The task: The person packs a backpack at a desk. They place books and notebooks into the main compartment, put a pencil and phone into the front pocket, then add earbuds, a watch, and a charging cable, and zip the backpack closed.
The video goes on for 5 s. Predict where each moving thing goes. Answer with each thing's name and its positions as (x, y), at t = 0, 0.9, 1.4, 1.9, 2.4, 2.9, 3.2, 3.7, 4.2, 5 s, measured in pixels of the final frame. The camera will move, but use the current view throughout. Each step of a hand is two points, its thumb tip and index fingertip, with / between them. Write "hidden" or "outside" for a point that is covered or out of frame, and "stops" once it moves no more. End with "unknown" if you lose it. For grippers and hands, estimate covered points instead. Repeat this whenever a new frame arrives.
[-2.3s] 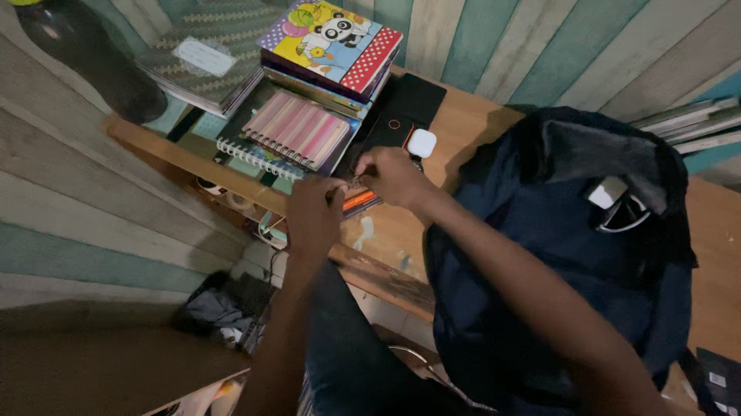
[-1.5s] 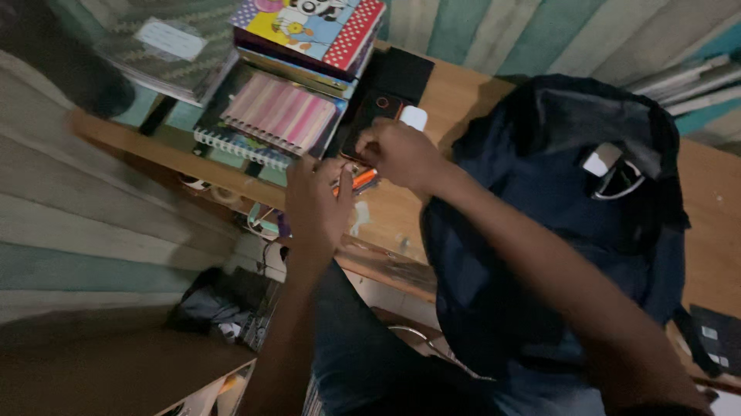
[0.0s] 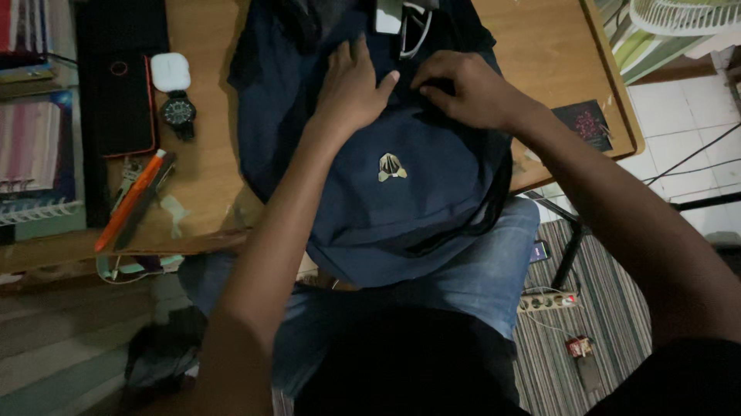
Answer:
navy blue backpack: (376, 133) (376, 134) (379, 118) (377, 111) (371, 117) stops
white charger plug: (388, 16) (388, 16) (394, 14) (400, 37) (414, 53) (249, 117) (181, 147) (188, 152) (195, 152) (188, 153)
clear-framed sunglasses: (415, 31) (415, 31) (414, 21) (419, 21) (427, 33) outside outside outside (186, 4) (181, 5)
left hand: (396, 74)/(356, 30) (404, 76)/(387, 26) (401, 44)/(376, 1) (396, 26)/(386, 17) (426, 77)/(404, 64) (264, 136)/(208, 92) (212, 160)/(159, 128) (211, 165)/(159, 138) (218, 166)/(164, 140) (215, 160)/(158, 144)
right hand: (425, 93)/(416, 83) (442, 33)/outside (404, 54)/outside (411, 53)/(417, 21) (471, 71)/(463, 43) outside (192, 9)/outside (178, 49)/(188, 32) (194, 48)/(200, 23) (382, 49)/(386, 44)

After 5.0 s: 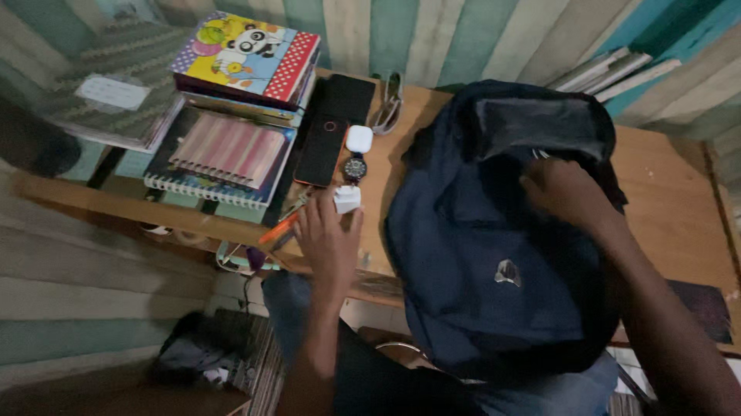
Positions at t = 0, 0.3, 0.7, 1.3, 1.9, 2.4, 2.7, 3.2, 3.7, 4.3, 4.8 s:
coiled white charging cable: (541, 156) (534, 166) (524, 182) (511, 201) (498, 193) (354, 219) (318, 231) (334, 233) (344, 233) stops
left hand: (361, 212)/(332, 187) (364, 206)/(334, 182) (401, 228)/(372, 206) (351, 240)/(330, 225) (341, 249)/(321, 234) (336, 252)/(318, 238) (317, 267)/(291, 252) (340, 253)/(324, 222) (339, 247)/(323, 222) (566, 208)/(551, 168) (546, 152)/(530, 131)
right hand: (523, 178)/(526, 174) (523, 166)/(548, 147) (519, 148)/(526, 143) (507, 205)/(486, 172) (500, 211)/(477, 176) (380, 242)/(343, 203) (314, 265)/(290, 227) (346, 262)/(334, 224) (373, 269)/(357, 243) (566, 120)/(572, 105) (582, 89)/(587, 73)

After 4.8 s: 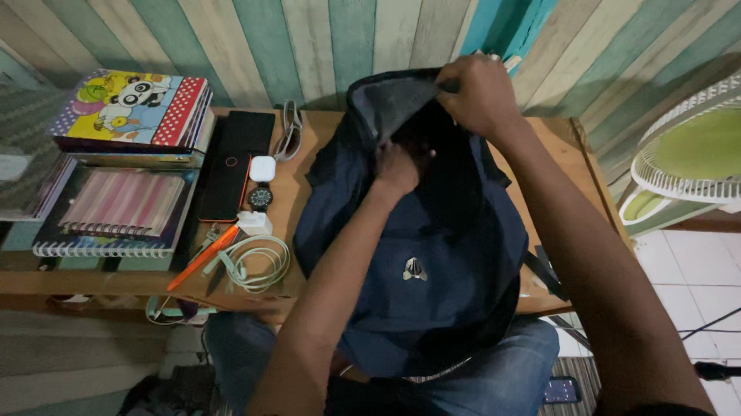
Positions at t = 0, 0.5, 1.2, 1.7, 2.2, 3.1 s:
left hand: (436, 153)/(422, 136) (358, 150)/(350, 141) (357, 164)/(353, 150) (342, 167)/(339, 162) (337, 162)/(337, 161) (359, 202)/(359, 198)
right hand: (441, 95)/(442, 81) (434, 149)/(440, 89) (433, 143)/(427, 147) (370, 155)/(353, 146) (356, 150)/(345, 147) (350, 209)/(362, 202)

